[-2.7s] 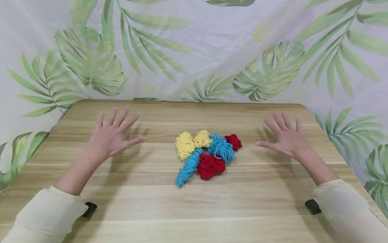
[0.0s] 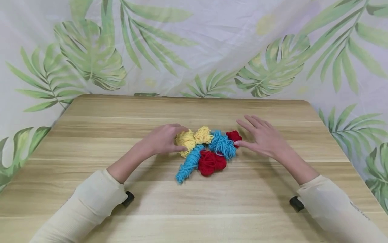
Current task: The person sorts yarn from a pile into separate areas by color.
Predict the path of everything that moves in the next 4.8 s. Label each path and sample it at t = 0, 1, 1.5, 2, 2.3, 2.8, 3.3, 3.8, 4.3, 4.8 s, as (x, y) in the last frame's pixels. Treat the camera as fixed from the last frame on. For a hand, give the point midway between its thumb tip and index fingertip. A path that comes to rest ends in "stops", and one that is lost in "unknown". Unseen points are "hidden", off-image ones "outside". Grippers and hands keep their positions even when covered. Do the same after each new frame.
large yellow yarn bundle: (187, 142) (178, 141) (167, 142) (156, 142) (151, 141) (145, 140) (139, 140) (130, 139) (121, 139) (114, 139)
left hand: (181, 140) (170, 139) (158, 139) (149, 139) (144, 138) (138, 137) (132, 137) (123, 137) (115, 137) (108, 137)
right hand: (229, 131) (224, 133) (218, 130) (208, 129) (203, 132) (198, 133) (194, 134) (194, 136) (195, 137) (193, 134)

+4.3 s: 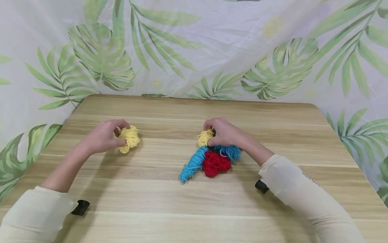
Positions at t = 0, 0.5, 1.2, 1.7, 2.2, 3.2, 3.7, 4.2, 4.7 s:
large yellow yarn bundle: (129, 138) (122, 138) stops
small yellow yarn ball: (206, 138) (203, 136) (196, 134) (190, 133) (184, 131) (167, 133) (160, 135) (155, 136) (151, 136)
left hand: (123, 136) (116, 136) (111, 135) (117, 135) stops
right hand: (200, 138) (198, 135) (191, 134) (185, 133) (179, 131) (161, 132) (154, 134) (150, 135) (146, 134)

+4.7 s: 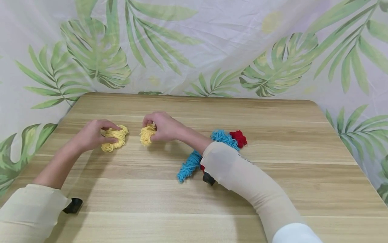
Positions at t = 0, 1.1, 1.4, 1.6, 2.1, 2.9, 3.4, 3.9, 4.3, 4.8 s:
small yellow yarn ball: (148, 135) (136, 136) stops
right hand: (143, 132) (132, 134) (131, 134) (130, 134) (128, 135) (128, 133) (137, 127) (154, 126) (162, 128) (181, 129)

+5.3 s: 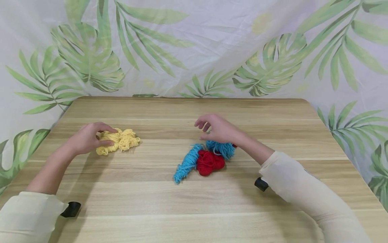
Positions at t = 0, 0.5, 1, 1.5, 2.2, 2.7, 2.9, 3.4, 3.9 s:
round blue yarn bundle: (221, 148) (221, 148) (221, 148) (218, 146) (217, 146) (216, 144) (215, 141) (215, 135) (216, 130)
left hand: (111, 138) (111, 138) (112, 134) (120, 131) (132, 132) (142, 133) (146, 134) (158, 135) (170, 137)
right hand: (191, 132) (204, 134) (209, 141) (209, 144) (211, 142) (211, 138) (211, 136) (212, 131) (212, 125)

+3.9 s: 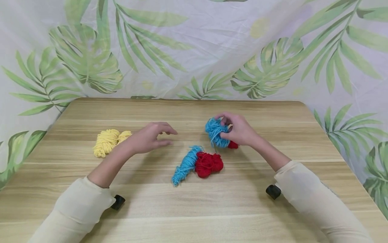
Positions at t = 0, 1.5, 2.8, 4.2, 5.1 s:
round blue yarn bundle: (217, 132) (215, 123) (213, 118) (208, 116) (206, 116)
long blue yarn skein: (187, 165) (187, 165) (186, 168) (183, 160) (184, 146)
left hand: (168, 139) (186, 162) (188, 163) (183, 155) (182, 140)
right hand: (211, 126) (208, 118) (206, 112) (201, 110) (198, 112)

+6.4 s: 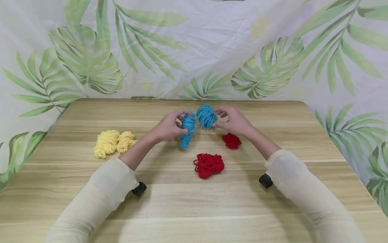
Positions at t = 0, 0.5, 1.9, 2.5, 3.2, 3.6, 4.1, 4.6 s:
long blue yarn skein: (187, 129) (188, 126) (191, 121) stops
left hand: (184, 124) (184, 121) (186, 115) (186, 113) (187, 114) (187, 114) (186, 114) (184, 115)
right hand: (206, 118) (212, 125) (222, 136) (223, 139) stops

